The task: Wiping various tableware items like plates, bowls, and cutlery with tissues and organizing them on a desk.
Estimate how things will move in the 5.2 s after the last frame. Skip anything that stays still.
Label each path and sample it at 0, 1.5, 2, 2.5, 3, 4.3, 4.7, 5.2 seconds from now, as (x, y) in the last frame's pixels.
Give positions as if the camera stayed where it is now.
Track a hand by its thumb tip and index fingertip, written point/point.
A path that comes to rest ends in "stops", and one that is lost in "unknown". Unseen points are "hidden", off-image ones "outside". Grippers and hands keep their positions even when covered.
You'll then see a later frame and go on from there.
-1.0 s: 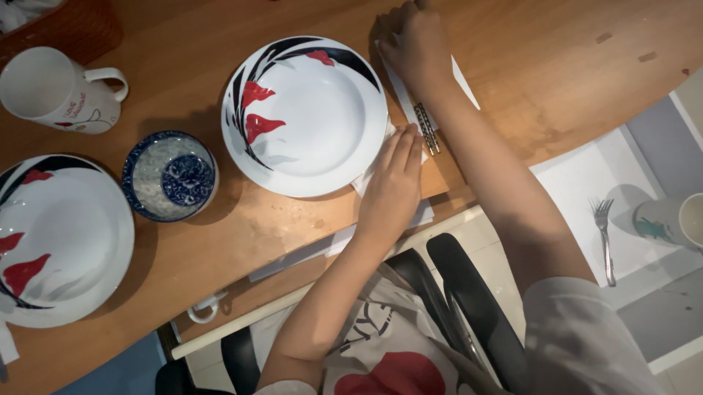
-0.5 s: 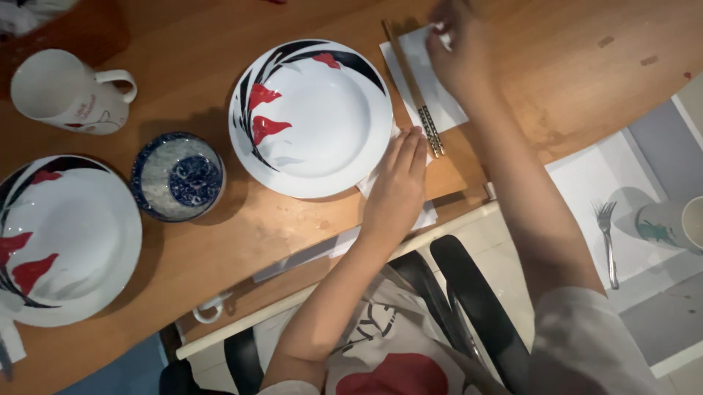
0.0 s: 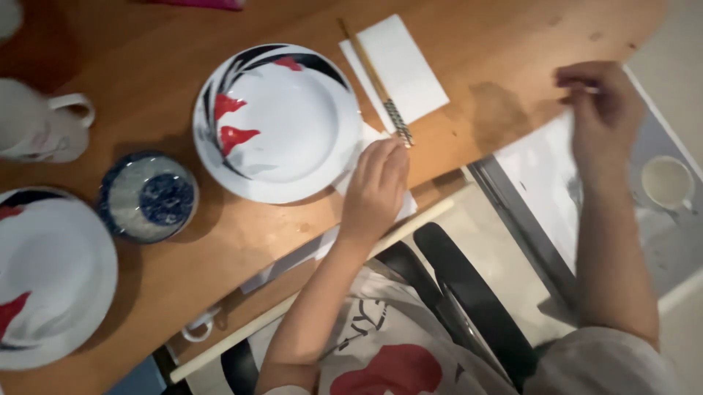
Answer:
metal fork: hidden hidden (591, 220) (574, 222) (613, 163) (311, 175) (312, 173) (373, 184)
crumpled white tissue: (358, 157) (358, 157) (358, 157) (358, 157) (358, 157) (339, 200) (338, 197) (380, 168)
left hand: (405, 165)/(401, 147) (430, 198)/(440, 176) (541, 234)/(550, 225) (534, 235)/(541, 225) (514, 214)/(521, 195) (325, 229)/(343, 222) (325, 226)/(342, 232) (360, 238)/(369, 233)
right hand: (575, 91)/(561, 79) (605, 136)/(592, 114) (588, 245)/(598, 241) (575, 241)/(585, 243) (571, 194)/(567, 194) (330, 212)/(337, 159) (344, 218)/(332, 185) (379, 183)/(374, 170)

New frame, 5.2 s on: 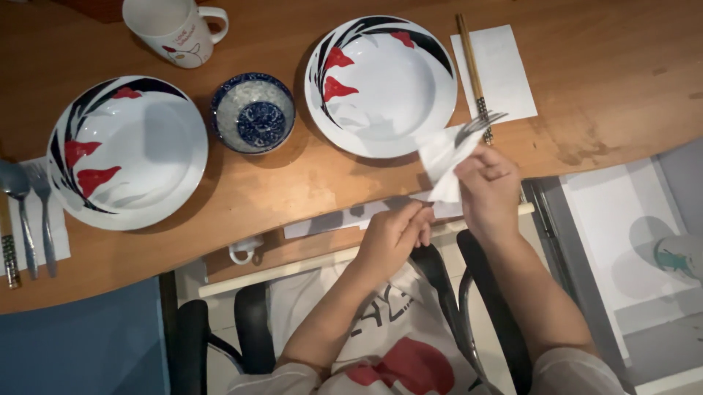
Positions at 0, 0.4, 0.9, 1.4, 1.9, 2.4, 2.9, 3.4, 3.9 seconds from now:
metal fork: (450, 167) (412, 165) (414, 156) (414, 151) (401, 149) (433, 164) (485, 183) (511, 187) (498, 163)
crumpled white tissue: (446, 161) (398, 186) (439, 156) (430, 183) (411, 169) (414, 187) (488, 150) (534, 142) (552, 129)
left hand: (420, 215)/(429, 213) (402, 214)/(417, 204) (403, 211)/(416, 217) (404, 207)/(410, 217) (396, 205)/(407, 206) (414, 214)/(425, 212) (459, 225)/(460, 235) (481, 235)/(481, 241) (475, 216)/(483, 234)
right hand: (453, 169)/(452, 156) (411, 194)/(408, 180) (458, 157)/(458, 150) (444, 170)/(429, 152) (426, 197)/(422, 156) (424, 189)/(431, 180) (501, 150)/(502, 145) (550, 140)/(545, 129) (572, 118)/(579, 115)

